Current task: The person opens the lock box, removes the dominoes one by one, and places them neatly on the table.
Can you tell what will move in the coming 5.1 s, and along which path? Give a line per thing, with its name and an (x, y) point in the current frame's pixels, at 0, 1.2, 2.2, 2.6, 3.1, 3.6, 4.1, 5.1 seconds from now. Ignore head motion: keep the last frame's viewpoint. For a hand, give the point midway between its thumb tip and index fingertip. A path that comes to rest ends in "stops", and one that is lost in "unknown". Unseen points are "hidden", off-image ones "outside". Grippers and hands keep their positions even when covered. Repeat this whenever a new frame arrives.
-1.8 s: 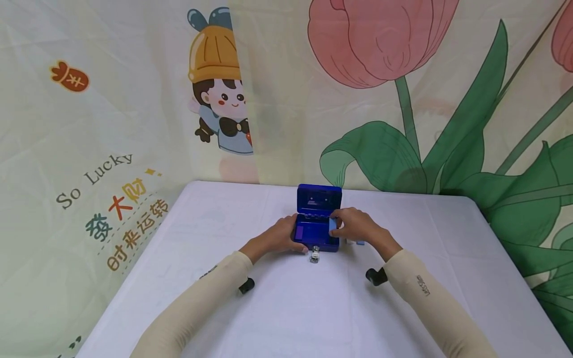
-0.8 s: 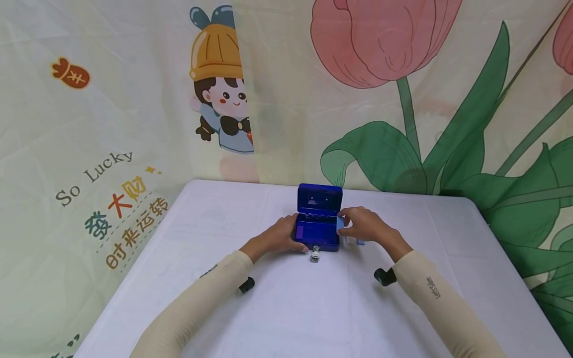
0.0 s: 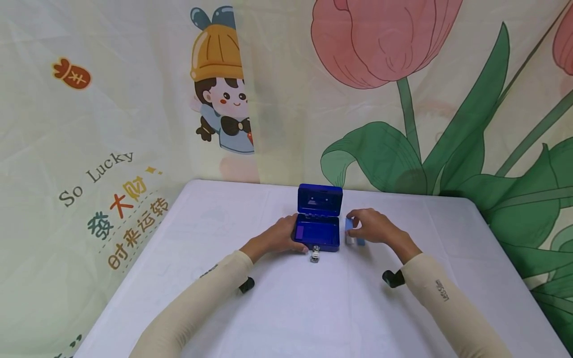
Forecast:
light blue domino: (349, 226) (362, 228) (369, 230) (370, 232) (372, 236) stops
right hand: (330, 226) (342, 229) (349, 231) (351, 233) stops

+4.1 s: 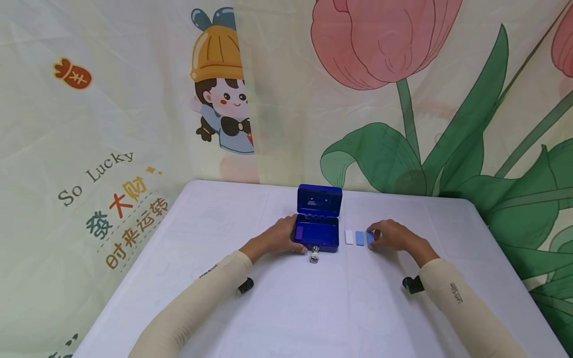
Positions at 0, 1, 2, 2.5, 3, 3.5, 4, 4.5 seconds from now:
right hand: (351, 239) (351, 236) (311, 227) (296, 230) (289, 231) (285, 231) stops

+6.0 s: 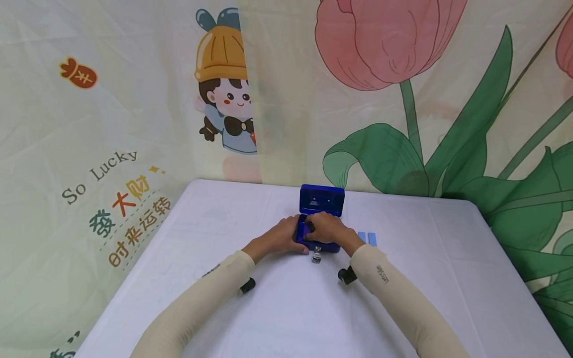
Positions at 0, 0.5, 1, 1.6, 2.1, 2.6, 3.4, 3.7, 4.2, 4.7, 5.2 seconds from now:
purple domino: (306, 230) (311, 229) (318, 229) (327, 228) (333, 227) (338, 226) (350, 226) (358, 226) (369, 228) (377, 230) (382, 234)
right hand: (290, 230) (295, 230) (301, 228) (310, 228) (315, 226) (320, 225) (333, 227) (339, 227) (349, 230) (358, 233) (363, 235)

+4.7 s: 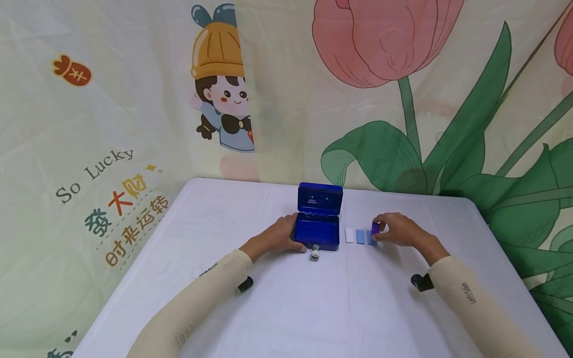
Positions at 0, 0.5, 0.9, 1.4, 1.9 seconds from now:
purple domino: (375, 229) (381, 232) (383, 236) stops

